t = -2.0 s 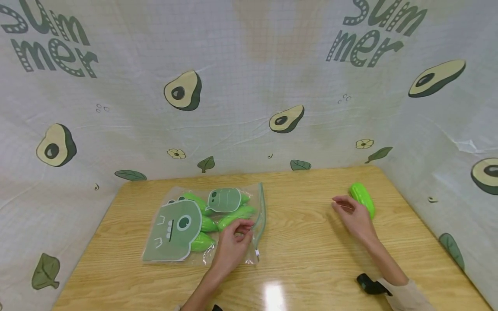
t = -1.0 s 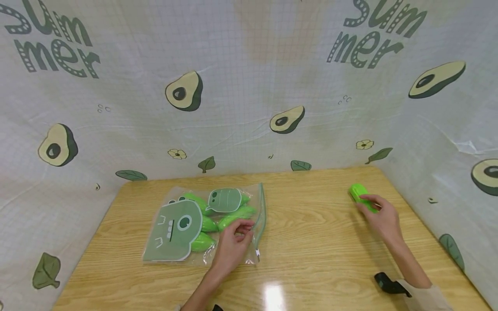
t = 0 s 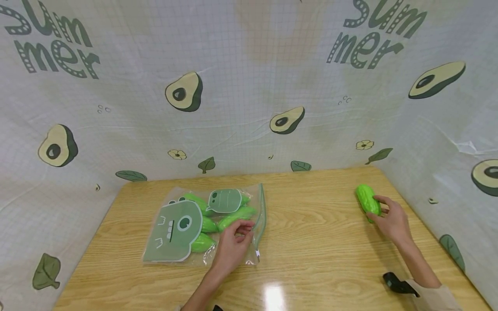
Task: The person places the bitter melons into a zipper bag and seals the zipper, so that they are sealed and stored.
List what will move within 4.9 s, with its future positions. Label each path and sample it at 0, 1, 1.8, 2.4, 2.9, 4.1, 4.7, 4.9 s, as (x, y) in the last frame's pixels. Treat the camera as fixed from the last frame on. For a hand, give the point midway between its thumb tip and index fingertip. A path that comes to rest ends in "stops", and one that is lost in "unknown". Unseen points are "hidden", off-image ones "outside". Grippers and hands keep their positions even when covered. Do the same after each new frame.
green bitter melon: (368, 201) (364, 198) (350, 194) (339, 193) (330, 194) (305, 200) (292, 204) (288, 205)
right hand: (377, 208) (379, 204) (366, 198) (355, 197) (346, 198) (321, 203) (308, 206) (304, 208)

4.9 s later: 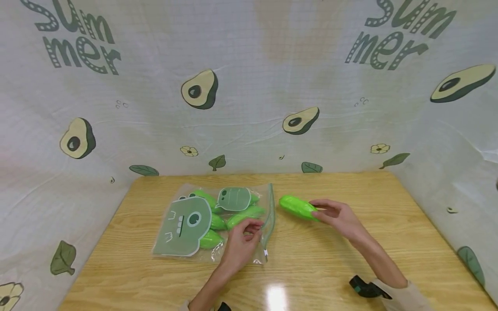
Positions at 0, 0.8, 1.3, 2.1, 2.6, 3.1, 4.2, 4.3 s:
green bitter melon: (299, 207) (287, 218) (282, 222) (274, 225) (269, 226) (262, 228) (249, 232) (248, 232)
right hand: (315, 211) (303, 218) (297, 219) (285, 220) (280, 220) (274, 219) (265, 221) (265, 221)

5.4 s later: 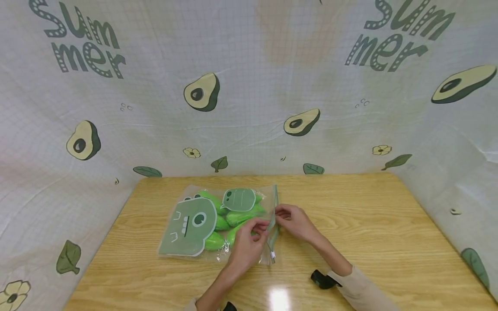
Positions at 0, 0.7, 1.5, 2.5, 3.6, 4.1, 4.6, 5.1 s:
left hand: (270, 232) (272, 241) (268, 260) (279, 281) (285, 276) stops
right hand: (276, 218) (287, 224) (294, 240) (280, 264) (280, 267) (280, 263) (281, 258) (281, 252)

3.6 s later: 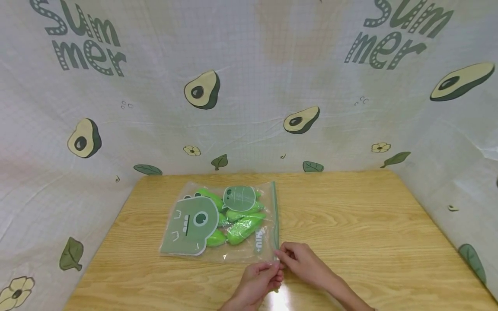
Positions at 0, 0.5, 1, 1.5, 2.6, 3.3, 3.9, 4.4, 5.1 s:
right hand: (280, 263) (281, 259) (281, 255) (281, 249) (280, 230) (279, 222) (278, 215) (278, 210) (278, 201)

